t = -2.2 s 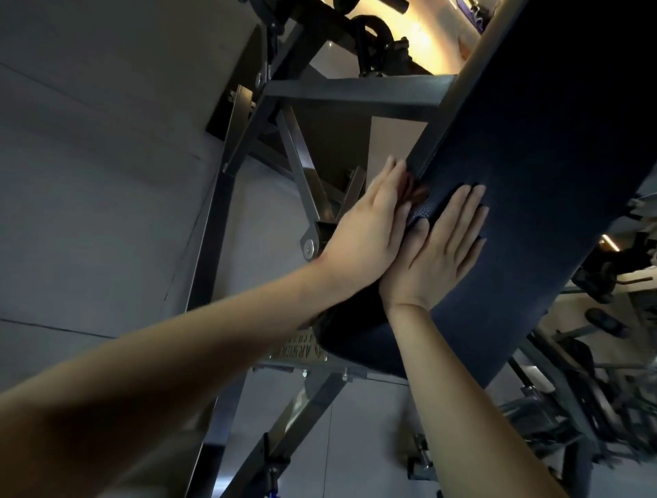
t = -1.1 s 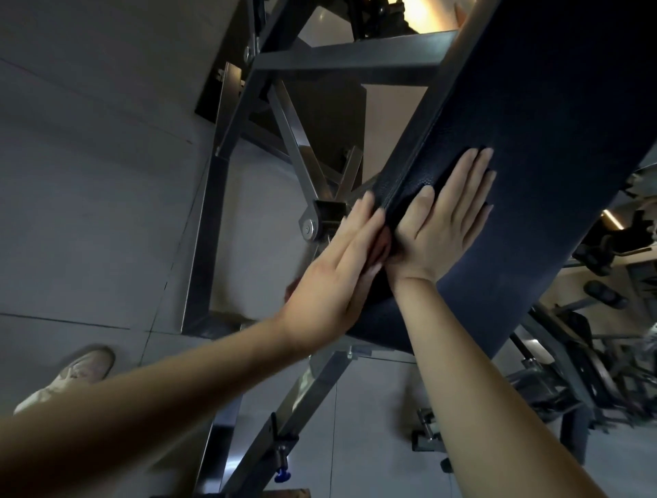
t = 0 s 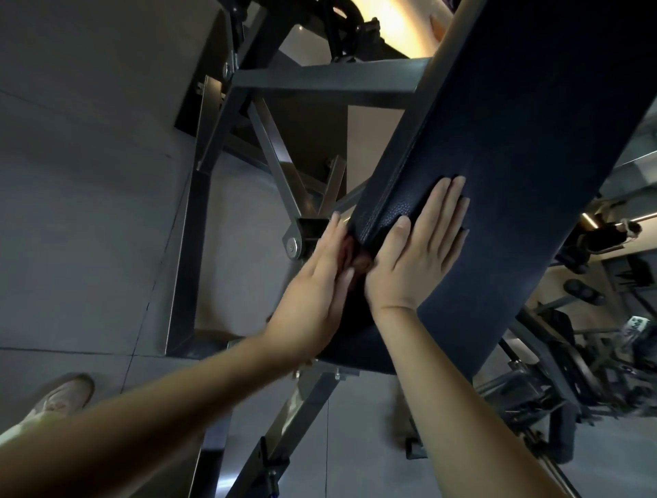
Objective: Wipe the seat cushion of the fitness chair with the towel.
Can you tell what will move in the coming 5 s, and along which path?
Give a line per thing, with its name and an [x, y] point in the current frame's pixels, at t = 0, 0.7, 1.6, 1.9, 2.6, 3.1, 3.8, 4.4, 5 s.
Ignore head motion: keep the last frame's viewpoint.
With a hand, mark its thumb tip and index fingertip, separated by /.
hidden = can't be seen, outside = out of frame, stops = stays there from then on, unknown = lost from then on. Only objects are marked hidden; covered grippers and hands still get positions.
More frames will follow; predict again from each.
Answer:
dark red towel: [353, 256] [334, 295] outside outside outside outside outside [537, 328] [421, 425]
left hand: [351, 265]/[339, 210] [330, 307]/[328, 255] outside outside outside outside [615, 133]/outside [535, 318]/[560, 298] [463, 416]/[488, 421]
right hand: [414, 217]/[451, 186] [413, 217]/[449, 187] [460, 120]/[492, 90] [509, 5]/outside outside outside outside/[605, 68] [585, 318]/[573, 309] [476, 453]/[458, 406]

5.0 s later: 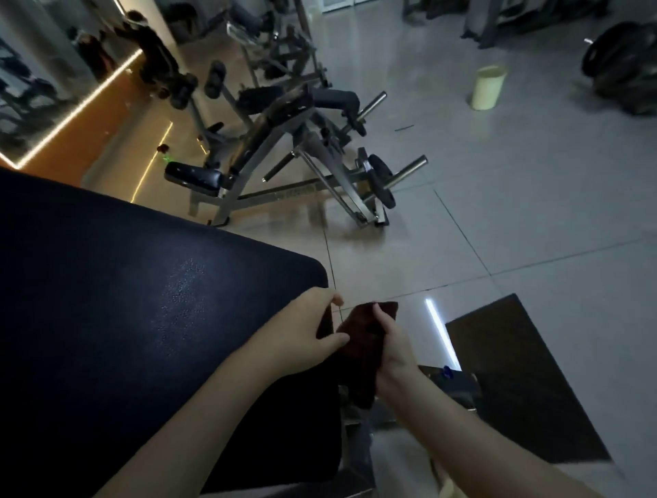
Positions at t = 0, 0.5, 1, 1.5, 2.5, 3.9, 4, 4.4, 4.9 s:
dark red towel: [363, 351] [339, 342] [330, 294] [328, 302] [333, 304] [335, 371] [337, 365] [223, 281] [2, 364]
left hand: [348, 332]/[346, 300] [323, 303]/[322, 271] [324, 292]/[322, 259] [317, 299]/[309, 275] [319, 331]/[319, 289] [324, 372]/[324, 321] [320, 372]/[326, 324] [235, 297]/[203, 231] outside
right hand: [370, 303]/[341, 315] [336, 301]/[345, 286] [320, 273]/[319, 270] [320, 295]/[329, 275] [325, 297]/[331, 281] [329, 371]/[335, 338] [328, 362]/[334, 330] [216, 256]/[210, 244] outside

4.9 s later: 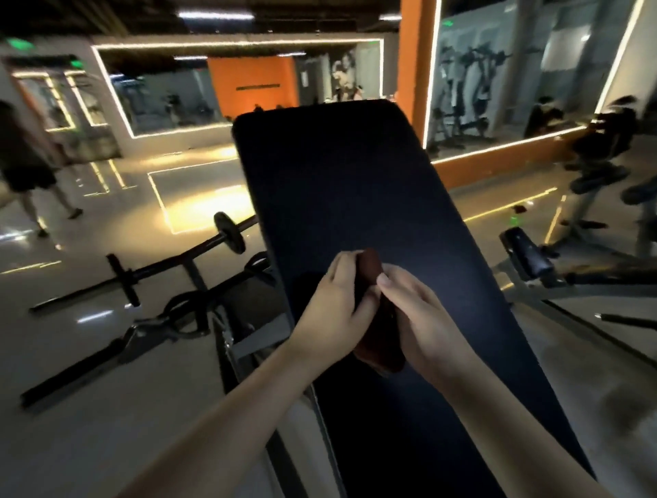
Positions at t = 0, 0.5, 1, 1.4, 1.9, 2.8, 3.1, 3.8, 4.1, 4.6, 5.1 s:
dark red towel: [377, 318] [263, 288] [233, 242] [234, 219] [241, 185] [244, 205] [246, 230] [253, 262] [251, 219] [265, 291] [255, 246]
left hand: [372, 285]/[372, 258] [267, 222]/[255, 218] [225, 172]/[220, 167] [241, 154]/[239, 143] [242, 116]/[235, 113] [246, 138]/[242, 136] [253, 161]/[250, 156] [259, 192]/[255, 188] [249, 147]/[246, 144] [270, 223]/[267, 217] [256, 172]/[252, 169]
right hand: [373, 273]/[356, 269] [265, 187]/[266, 169] [267, 168]/[270, 139] [267, 168]/[272, 140] [268, 167]/[272, 138] [269, 167]/[273, 139] [273, 169]/[273, 141] [276, 175]/[278, 144] [280, 208]/[285, 173] [285, 212]/[290, 181] [312, 267]/[313, 235]

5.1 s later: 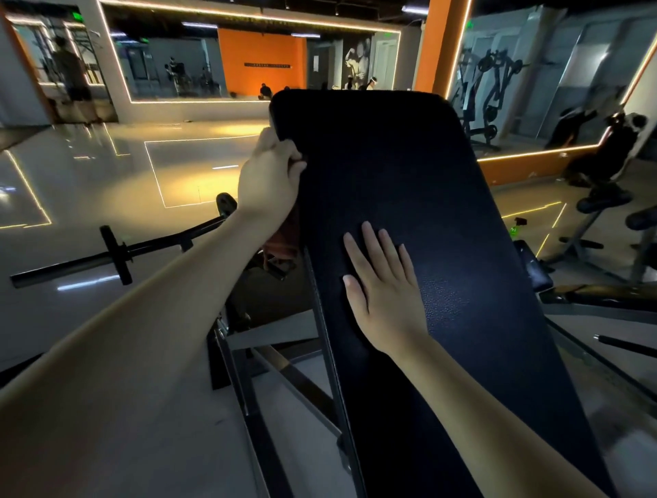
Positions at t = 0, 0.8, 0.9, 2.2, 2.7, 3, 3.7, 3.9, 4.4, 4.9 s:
dark red towel: [283, 241] [299, 309] [302, 304] outside outside outside outside outside outside [415, 479]
left hand: [295, 157]/[290, 154] [316, 234]/[313, 231] [315, 224]/[309, 219] [365, 422]/[359, 408] [377, 481]/[374, 466] outside outside outside [398, 455]/[401, 434] [390, 366]/[415, 332]
right hand: [350, 272]/[352, 236] [366, 327]/[367, 288] [372, 342]/[372, 300] [425, 474]/[421, 418] [431, 497]/[429, 435] outside/[431, 436] [435, 494]/[431, 435] [433, 497]/[431, 436] outside/[415, 463] [406, 465]/[415, 410]

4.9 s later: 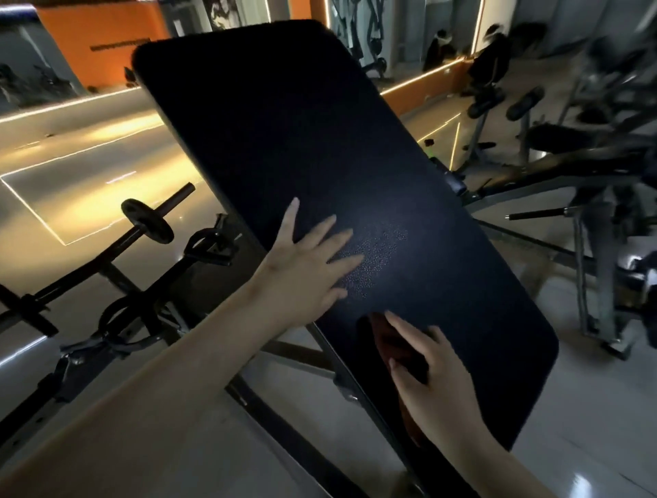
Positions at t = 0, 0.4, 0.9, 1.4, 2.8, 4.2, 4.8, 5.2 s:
dark red towel: [398, 365] [335, 374] [331, 387] [363, 422] outside [537, 437] [546, 433] [550, 421]
left hand: [349, 286]/[361, 251] [355, 306]/[386, 270] [371, 336]/[401, 324] [407, 379]/[442, 354] [435, 427]/[474, 394] [537, 392]/[557, 354] [538, 391]/[559, 347] [538, 393]/[560, 349]
right hand: [388, 359]/[380, 311] [321, 349]/[340, 329] [327, 367]/[342, 372] [361, 397]/[364, 405] outside [544, 387]/[550, 391] [548, 384]/[555, 391] [556, 378]/[554, 376]

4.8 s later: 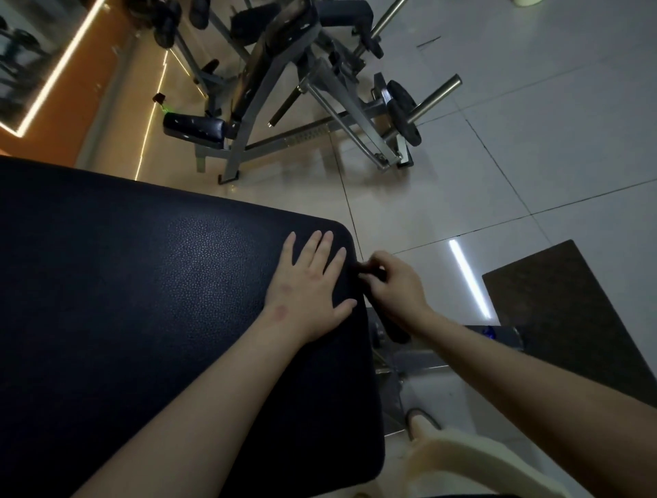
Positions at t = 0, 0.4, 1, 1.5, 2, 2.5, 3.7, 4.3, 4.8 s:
dark red towel: [384, 312] [381, 299] [381, 317] [390, 331] [399, 378] [399, 393] outside hidden hidden
left hand: [354, 291]/[343, 238] [355, 292]/[344, 239] [355, 292]/[343, 239] [350, 286]/[343, 239] [358, 314]/[345, 255] [360, 339]/[353, 281] outside unknown
right hand: [360, 272]/[366, 275] [361, 263]/[360, 260] [363, 274]/[370, 280] [366, 299]/[372, 302] [372, 333]/[370, 332] [369, 334]/[369, 332] outside unknown

